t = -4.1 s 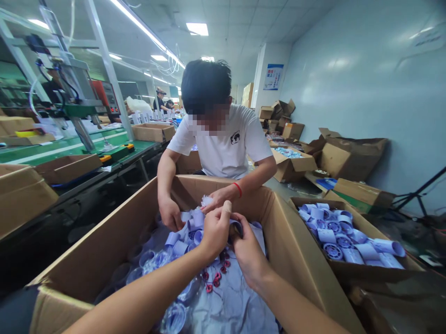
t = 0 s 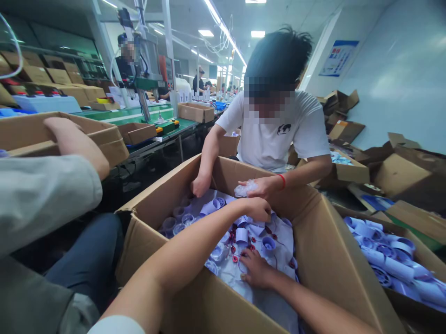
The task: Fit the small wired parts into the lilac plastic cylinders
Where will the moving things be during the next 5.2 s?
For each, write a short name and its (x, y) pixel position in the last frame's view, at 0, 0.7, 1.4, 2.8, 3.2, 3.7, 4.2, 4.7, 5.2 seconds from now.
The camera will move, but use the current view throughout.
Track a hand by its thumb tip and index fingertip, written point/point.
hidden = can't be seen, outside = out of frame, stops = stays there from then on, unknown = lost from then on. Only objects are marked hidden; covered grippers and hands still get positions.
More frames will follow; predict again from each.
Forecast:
lilac plastic cylinder: hidden hidden hidden hidden hidden hidden (264, 196) (262, 185) (262, 185)
small red wired part: hidden hidden hidden (279, 205) (288, 205) (298, 203) (308, 195) (297, 199) (286, 200)
left hand: (266, 220)/(267, 224) (264, 219)/(265, 222) (258, 218)/(257, 222) (269, 214)/(264, 217) (264, 208)/(258, 212) (266, 205)/(258, 208) (270, 214)/(278, 187) (268, 196)/(270, 180) (271, 197)/(269, 178)
right hand: (244, 281)/(238, 264) (243, 265)/(239, 259) (248, 268)/(241, 260) (271, 209)/(266, 201) (287, 206)/(284, 205) (300, 202)/(290, 202) (317, 197)/(306, 190) (292, 204)/(285, 193) (285, 206)/(277, 195)

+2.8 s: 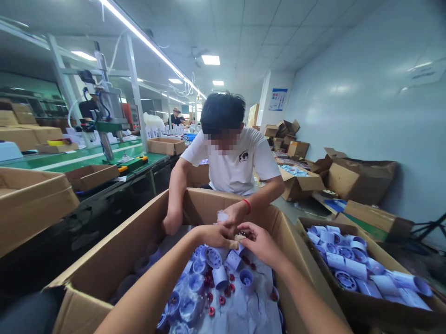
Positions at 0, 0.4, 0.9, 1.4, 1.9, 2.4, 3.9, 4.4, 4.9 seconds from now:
lilac plastic cylinder: hidden hidden hidden (229, 228) (226, 216) (226, 216) (231, 216) (244, 230) (243, 233)
small red wired part: (245, 234) (249, 233) (257, 229) (263, 220) (255, 226) (247, 229) (244, 229) (249, 232) hidden
left hand: (237, 246)/(235, 250) (232, 240)/(228, 246) (233, 236)/(228, 241) (236, 247)/(241, 215) (233, 226)/(232, 210) (236, 227)/(232, 208) (233, 223)/(231, 209) (241, 238)/(249, 222) (244, 241)/(247, 225)
right hand: (238, 240)/(234, 231) (246, 236)/(247, 234) (256, 229)/(252, 229) (268, 221)/(261, 215) (251, 232)/(247, 221) (246, 235)/(239, 225) (249, 234)/(238, 224) (248, 231)/(241, 227) (248, 232)/(245, 230)

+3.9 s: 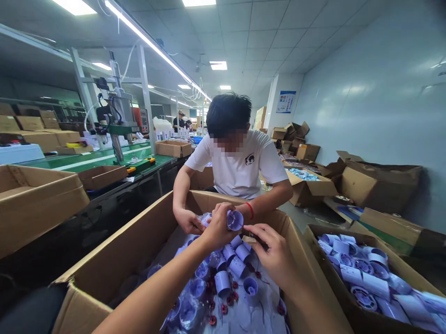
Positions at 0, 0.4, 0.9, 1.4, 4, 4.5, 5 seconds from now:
lilac plastic cylinder: (235, 220) (248, 234) (247, 238) (250, 244) hidden hidden hidden
left hand: (237, 227)/(235, 212) (244, 243)/(253, 227) (248, 247)/(251, 230) (246, 252)/(253, 238) (243, 225)/(241, 231) (250, 252)/(252, 250) (252, 252)/(254, 254)
right hand: (253, 239)/(241, 228) (252, 236)/(245, 232) (252, 237)/(249, 235) (246, 240)/(244, 227) (244, 250)/(248, 251) (263, 223)/(260, 223) (267, 223)/(263, 223)

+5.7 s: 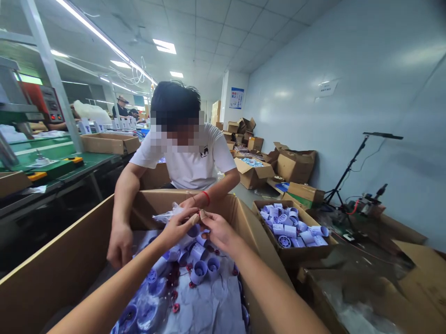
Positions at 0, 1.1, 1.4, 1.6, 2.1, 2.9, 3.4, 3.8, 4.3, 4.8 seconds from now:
lilac plastic cylinder: hidden (183, 214) (184, 214) (185, 214) (189, 223) (196, 233) (195, 236) (195, 231) (195, 225) (195, 226)
small red wired part: (200, 215) (209, 215) (205, 217) (203, 218) (197, 225) hidden hidden hidden hidden hidden
left hand: (200, 217)/(203, 213) (193, 221)/(191, 207) (194, 223)/(191, 207) (194, 224)/(193, 209) (186, 233)/(200, 215) (190, 245)/(205, 229) (189, 247)/(207, 230) unknown
right hand: (200, 213)/(197, 220) (205, 220)/(207, 214) (203, 224)/(204, 218) (202, 226)/(202, 221) (199, 229)/(193, 226) (200, 231)/(196, 236) (196, 229)/(187, 234) (196, 236)/(180, 225) (203, 226)/(199, 228) (200, 227)/(190, 226)

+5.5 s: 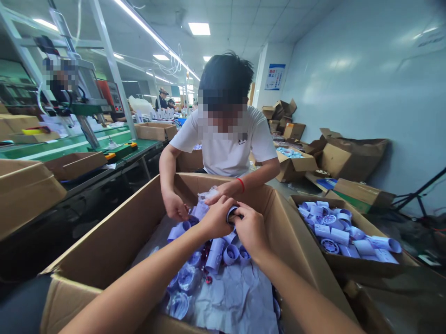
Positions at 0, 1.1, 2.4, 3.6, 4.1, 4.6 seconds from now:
lilac plastic cylinder: hidden hidden hidden (221, 217) (212, 222) (221, 206)
small red wired part: hidden hidden hidden (237, 217) (242, 216) (256, 200)
left hand: (229, 224)/(239, 209) (228, 226)/(240, 212) (212, 260)/(217, 254) (227, 219)/(232, 214) (214, 223)/(223, 221) (227, 204)/(229, 201)
right hand: (235, 216)/(227, 218) (229, 218)/(228, 203) (330, 193)/(326, 204) (230, 222)/(230, 221) (238, 218)/(239, 217) (253, 198)/(253, 198)

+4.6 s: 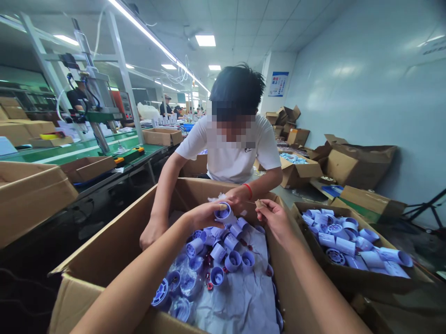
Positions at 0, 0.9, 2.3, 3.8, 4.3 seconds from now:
lilac plastic cylinder: (224, 212) (227, 203) (237, 221) stops
small red wired part: (259, 206) (246, 213) hidden hidden hidden
left hand: (230, 209)/(233, 206) (228, 218)/(231, 201) (237, 233)/(244, 215) (235, 232)/(247, 222) (235, 230)/(245, 221)
right hand: (256, 204)/(255, 204) (250, 214)/(244, 214) (243, 219)/(233, 218) (231, 222)/(237, 212) (231, 223)/(235, 211)

